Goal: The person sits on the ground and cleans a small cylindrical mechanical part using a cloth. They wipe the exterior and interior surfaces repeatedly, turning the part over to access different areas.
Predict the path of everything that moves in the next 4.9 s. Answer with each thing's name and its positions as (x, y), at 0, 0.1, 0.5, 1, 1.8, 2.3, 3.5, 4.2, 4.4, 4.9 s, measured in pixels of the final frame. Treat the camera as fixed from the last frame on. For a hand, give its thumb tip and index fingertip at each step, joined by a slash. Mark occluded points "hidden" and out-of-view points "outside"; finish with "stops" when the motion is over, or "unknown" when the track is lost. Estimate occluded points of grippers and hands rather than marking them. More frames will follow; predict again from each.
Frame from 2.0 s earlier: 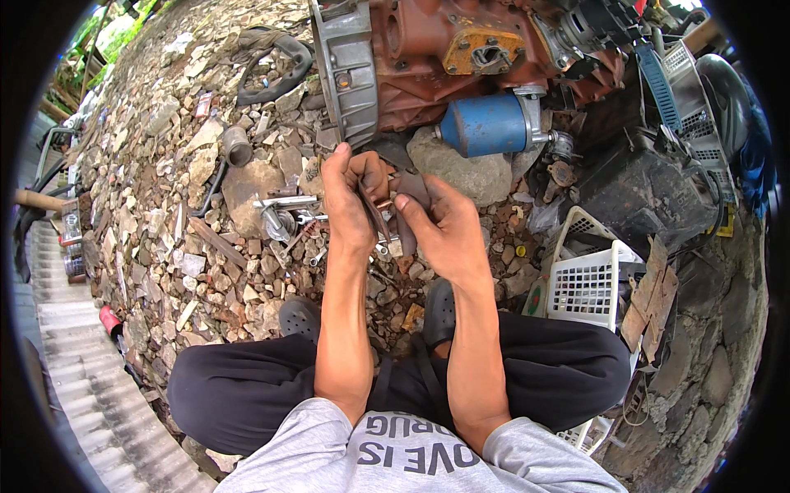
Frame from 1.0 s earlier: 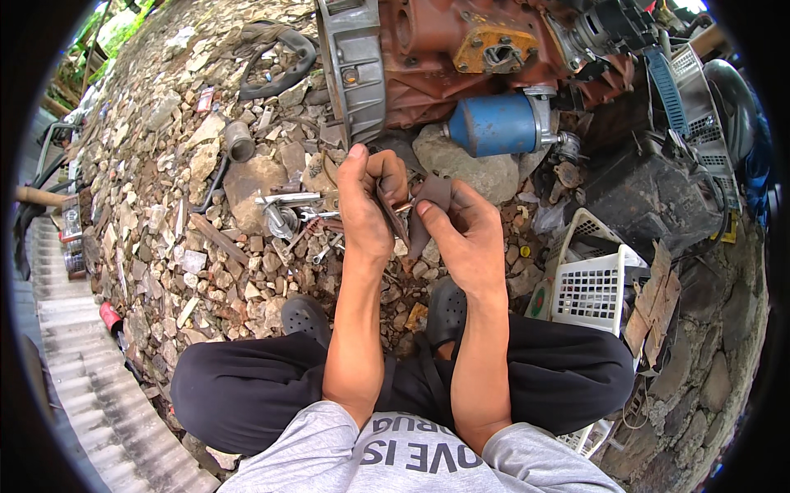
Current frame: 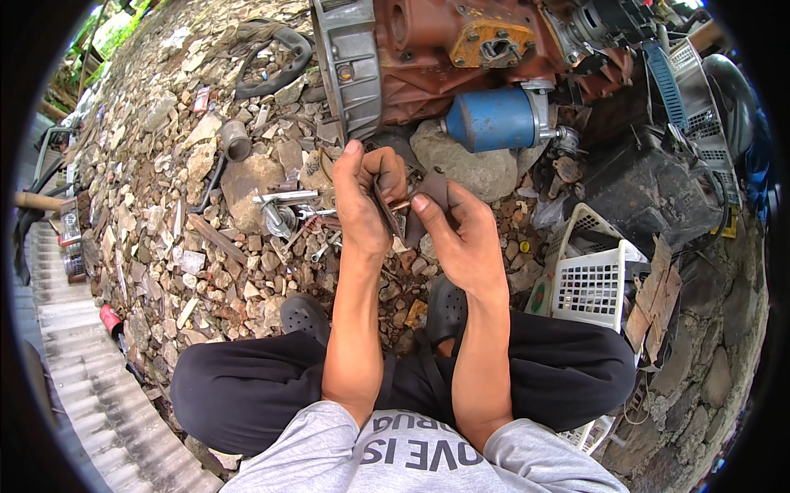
round brown diaphragm with metal stem: (388, 210) (387, 209) (409, 214) (398, 218) (404, 218) (388, 216) (352, 195) (353, 200) (362, 199) (404, 178)
folded brown abrasive cloth: (427, 201) (429, 201) (446, 194) (434, 193) (438, 177) (473, 182) (368, 192) (409, 164) (411, 174) (450, 165)
left hand: (348, 141)/(377, 192) (349, 140)/(377, 193) (376, 143)/(397, 197) (349, 154)/(388, 198) (356, 175)/(389, 203) (309, 171)/(367, 199) (306, 147)/(336, 169) (314, 140)/(339, 178) (329, 136)/(355, 178) (387, 147)/(406, 128)
right hand: (419, 200)/(419, 201) (418, 200)/(418, 201) (429, 196)/(430, 193) (420, 192)/(423, 179) (423, 172)/(416, 182) (471, 168)/(472, 174) (384, 219)/(367, 174) (401, 191)/(395, 159) (400, 187)/(403, 163) (431, 172)/(432, 156)

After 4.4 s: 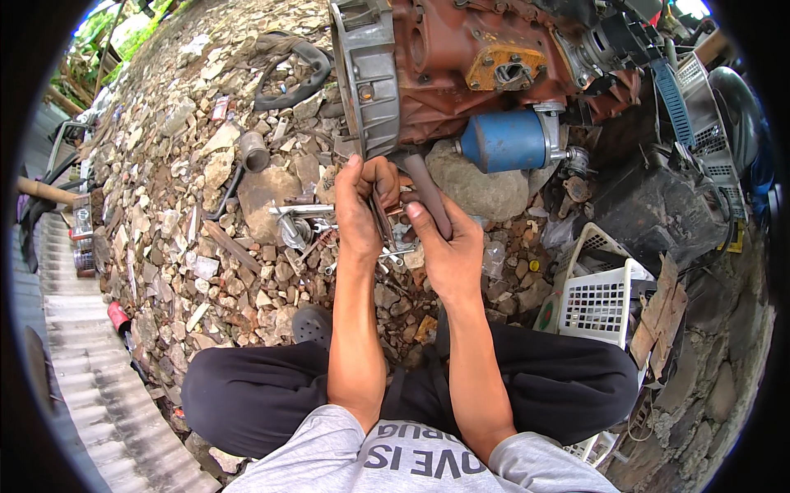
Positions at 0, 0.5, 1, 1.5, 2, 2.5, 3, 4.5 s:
round brown diaphragm with metal stem: (380, 214) (421, 196) (406, 194) (382, 209) (405, 186) (418, 182) (389, 188) (367, 202)
folded brown abrasive cloth: (427, 192) (465, 185) (467, 190) (416, 209) (436, 200) (444, 197) (433, 201) (393, 197)
left hand: (350, 154)/(374, 195) (406, 166)/(424, 148) (391, 173)/(397, 161) (352, 162)/(365, 182) (351, 151)/(388, 157) (407, 162)/(416, 134) (363, 164)/(386, 162) (357, 183)/(370, 175)
right hand: (416, 205)/(420, 182) (447, 191)/(447, 175) (448, 196)/(444, 182) (408, 222)/(409, 201) (427, 215)/(428, 182) (435, 213)/(436, 181) (427, 220)/(421, 197) (403, 220)/(393, 182)

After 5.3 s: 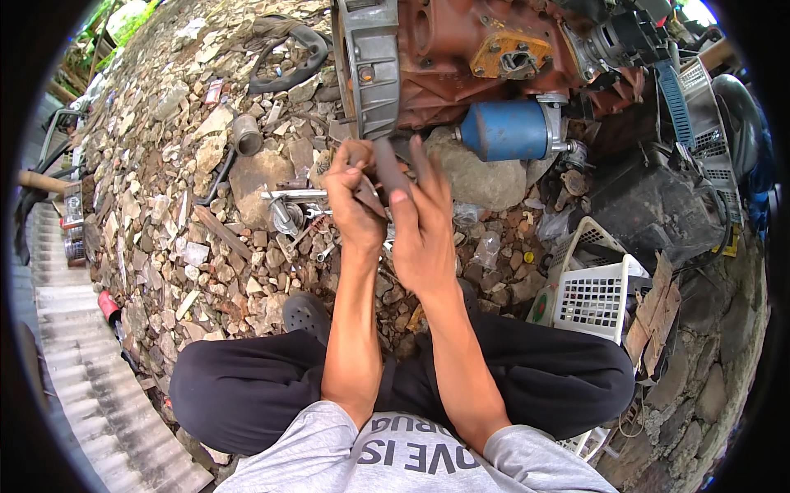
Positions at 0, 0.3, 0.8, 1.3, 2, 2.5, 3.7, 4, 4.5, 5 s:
round brown diaphragm with metal stem: (368, 195) (367, 189) (364, 195) (358, 206) (393, 222) (413, 228) (415, 217) (394, 213) (419, 229) (422, 224)
folded brown abrasive cloth: (391, 171) (390, 169) (387, 185) (471, 169) (473, 188) (498, 203) (487, 216) (488, 208) (455, 209) (450, 220)
left hand: (349, 166)/(360, 167) (346, 159)/(364, 159) (346, 163)/(369, 156) (333, 175)/(344, 170) (366, 205)/(384, 192) (406, 207)/(410, 198) (385, 135)/(418, 187) (366, 137)/(393, 186) (402, 165)/(414, 206) (404, 167)/(410, 206)
right hand: (399, 200)/(384, 164) (398, 203)/(385, 159) (399, 202)/(384, 164) (462, 195)/(457, 174) (475, 205)/(477, 167) (471, 196)/(455, 208) (452, 218)/(456, 201) (490, 207)/(473, 184) (452, 201)/(444, 210) (453, 196)/(442, 207)

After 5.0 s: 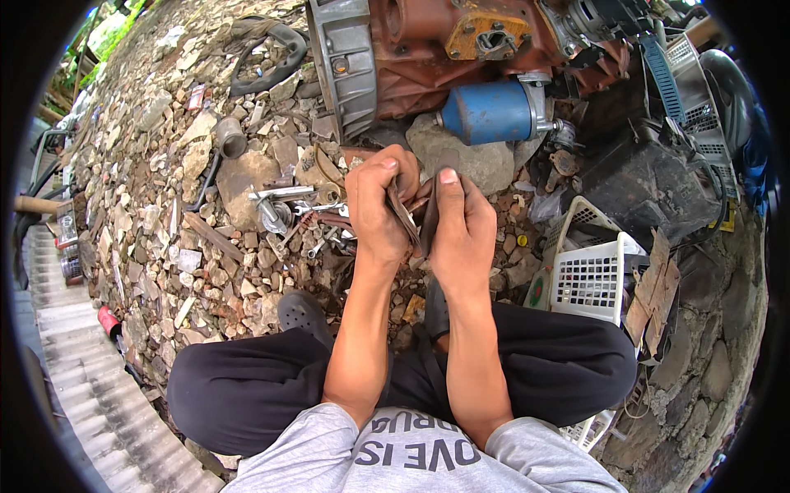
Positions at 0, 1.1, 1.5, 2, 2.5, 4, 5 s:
round brown diaphragm with metal stem: (404, 213) (387, 206) (393, 204) (398, 201) (403, 192) (327, 203) (342, 211)
folded brown abrasive cloth: (433, 207) (445, 192) (440, 183) (433, 192) (433, 185) (398, 200) (405, 187)
left hand: (380, 156)/(391, 196) (365, 142)/(378, 186) (373, 138)/(383, 183) (375, 141)/(390, 183) (377, 141)/(391, 179) (290, 144)/(314, 183) (309, 152)/(329, 192)
right hand: (434, 182)/(425, 195) (446, 185)/(438, 173) (436, 190)/(443, 172) (431, 184)/(432, 168) (426, 177)/(428, 160) (396, 194)/(402, 185) (394, 190)/(409, 177)

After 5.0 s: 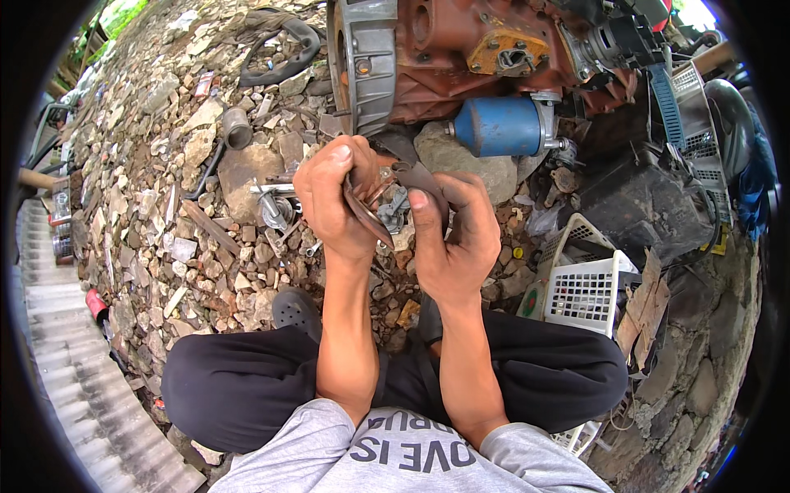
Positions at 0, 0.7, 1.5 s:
round brown diaphragm with metal stem: (365, 210) (396, 201) (402, 204)
folded brown abrasive cloth: (426, 191) (436, 195) (442, 197)
left hand: (339, 147)/(351, 190) (376, 142)/(380, 184) (386, 147)/(389, 185)

